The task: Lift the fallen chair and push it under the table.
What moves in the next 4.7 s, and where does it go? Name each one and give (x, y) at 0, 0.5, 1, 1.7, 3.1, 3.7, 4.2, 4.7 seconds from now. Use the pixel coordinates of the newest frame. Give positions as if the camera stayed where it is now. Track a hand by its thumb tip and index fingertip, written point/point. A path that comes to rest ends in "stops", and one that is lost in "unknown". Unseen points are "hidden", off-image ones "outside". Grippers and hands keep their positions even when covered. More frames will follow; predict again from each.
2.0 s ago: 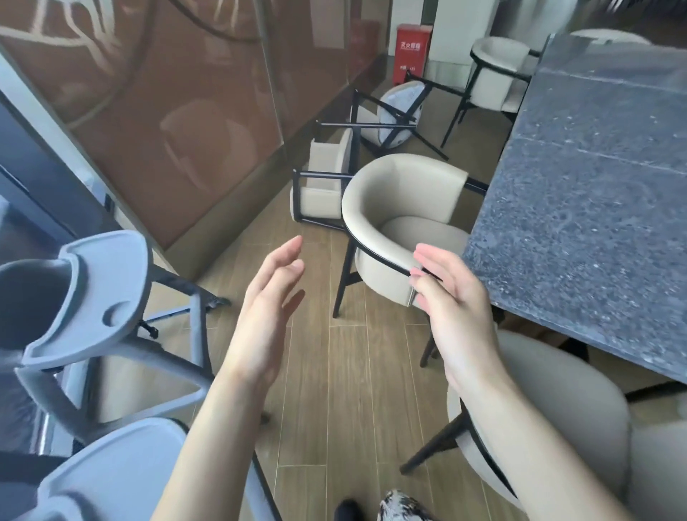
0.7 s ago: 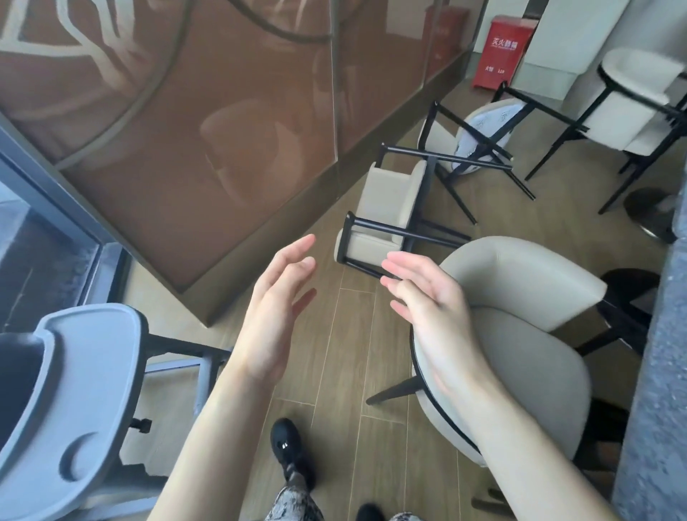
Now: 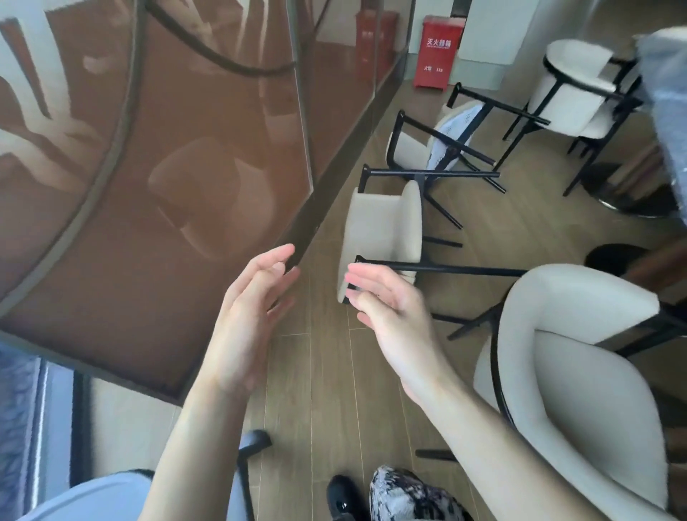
left hand: (277, 264)/(296, 245) (242, 182)/(265, 175) (220, 138)/(239, 135) (265, 98)/(278, 97) (399, 91)/(405, 93) (420, 115)/(421, 121) (393, 160)/(392, 165) (365, 189)/(366, 193)
right hand: (358, 298)/(343, 265) (306, 213)/(307, 186) (277, 169)/(277, 150) (282, 118)/(285, 103) (399, 111)/(398, 104) (412, 141)/(413, 138) (401, 189)/(402, 184) (386, 225)/(384, 223)

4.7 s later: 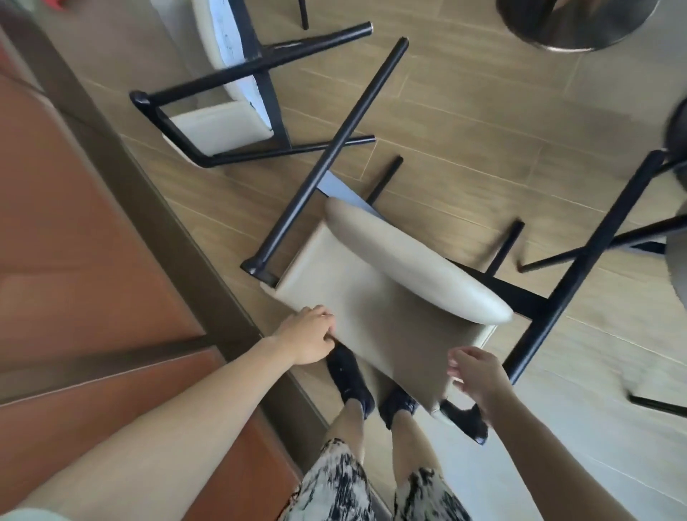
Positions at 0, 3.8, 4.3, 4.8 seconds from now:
beige armchair with black legs: (392, 295) hidden (460, 224) (465, 222)

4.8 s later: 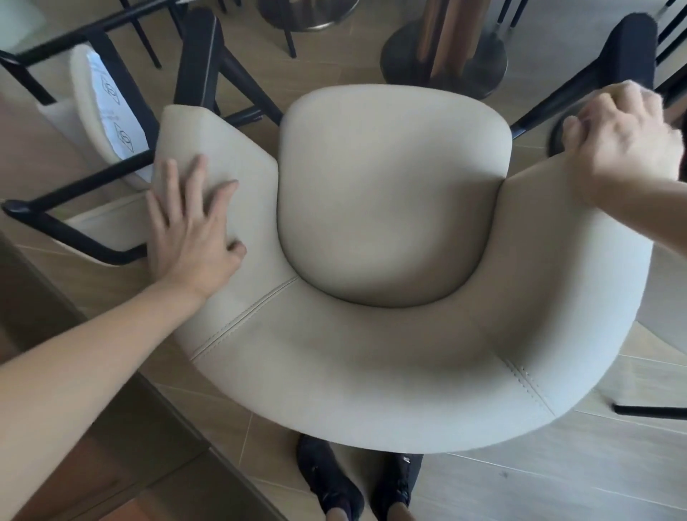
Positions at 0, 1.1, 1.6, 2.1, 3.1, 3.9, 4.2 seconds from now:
beige armchair with black legs: (392, 279) (390, 219) (400, 174) (416, 158) (384, 123) (365, 109) (380, 119)
left hand: (239, 253)/(236, 195) (356, 345)/(379, 260) (371, 273)/(377, 205) (378, 240)/(377, 179) (367, 221)/(385, 153) (281, 8)/outside (280, 70)/(238, 58)
right hand: (574, 122)/(590, 124) (493, 200)/(501, 180) (448, 199)/(463, 213) (438, 250)/(457, 183) (412, 231)/(438, 173) (451, 69)/(471, 73) (509, 71)/(527, 66)

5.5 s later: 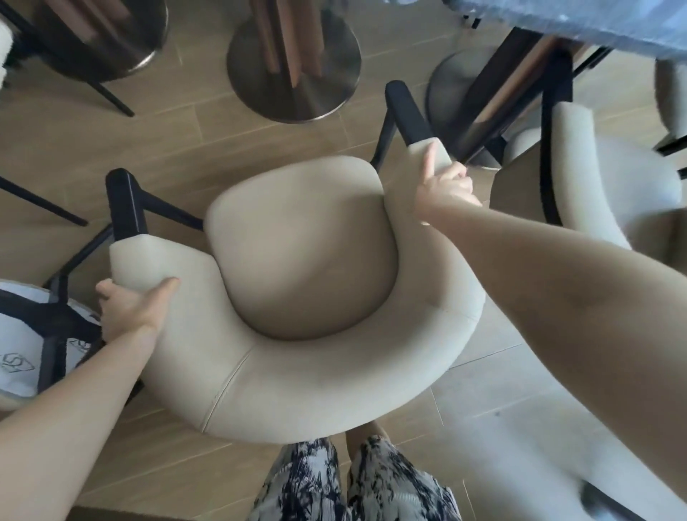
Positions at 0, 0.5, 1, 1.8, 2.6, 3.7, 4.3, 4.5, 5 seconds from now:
beige armchair with black legs: (306, 290) (299, 285) (307, 274) (330, 150) (351, 126) (336, 147) (334, 169) (329, 178) (327, 181)
left hand: (178, 277)/(124, 289) (170, 271)/(125, 284) (176, 245)/(140, 248) (223, 69)/(202, 78) (264, 36)/(236, 47) (290, 214)/(318, 157) (285, 225)/(303, 182) (276, 234)/(295, 191) (275, 239)/(298, 193)
right hand: (439, 213)/(437, 143) (411, 212)/(455, 164) (442, 237)/(479, 204) (470, 154)/(512, 135) (478, 116)/(530, 96) (356, 236)/(377, 172) (372, 248)/(377, 210) (367, 258)/(370, 221) (357, 265)/(368, 221)

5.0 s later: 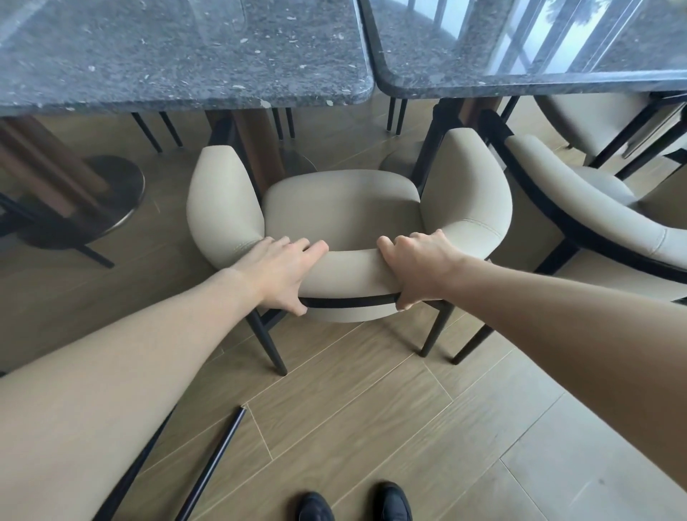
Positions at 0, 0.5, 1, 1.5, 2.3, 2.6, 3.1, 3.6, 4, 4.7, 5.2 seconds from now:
beige armchair with black legs: (346, 231) (351, 230) (356, 230) (368, 240) stops
left hand: (304, 308)/(317, 254) (348, 302)/(324, 257) (349, 288)/(324, 256) (355, 252)/(341, 223) unknown
right hand: (401, 309)/(397, 258) (394, 313)/(380, 249) (394, 310)/(380, 250) (386, 267)/(390, 251) unknown

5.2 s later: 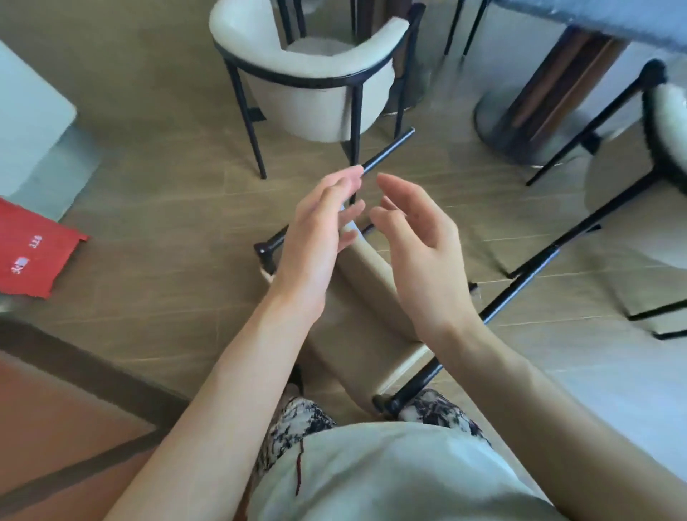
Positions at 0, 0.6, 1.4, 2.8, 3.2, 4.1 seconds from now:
beige armchair with black legs: (365, 306) (365, 306) (365, 306) (365, 306) (365, 306) (339, 305)
left hand: (349, 180)/(373, 164) (293, 153)/(328, 155) (276, 207)/(301, 214) (317, 309)/(324, 327) (308, 326)/(304, 336) (311, 322)/(309, 322)
right hand: (379, 211)/(375, 174) (300, 195)/(309, 153) (299, 246)/(321, 229) (332, 343)/(329, 343) (330, 352)/(327, 356) (342, 360)/(337, 357)

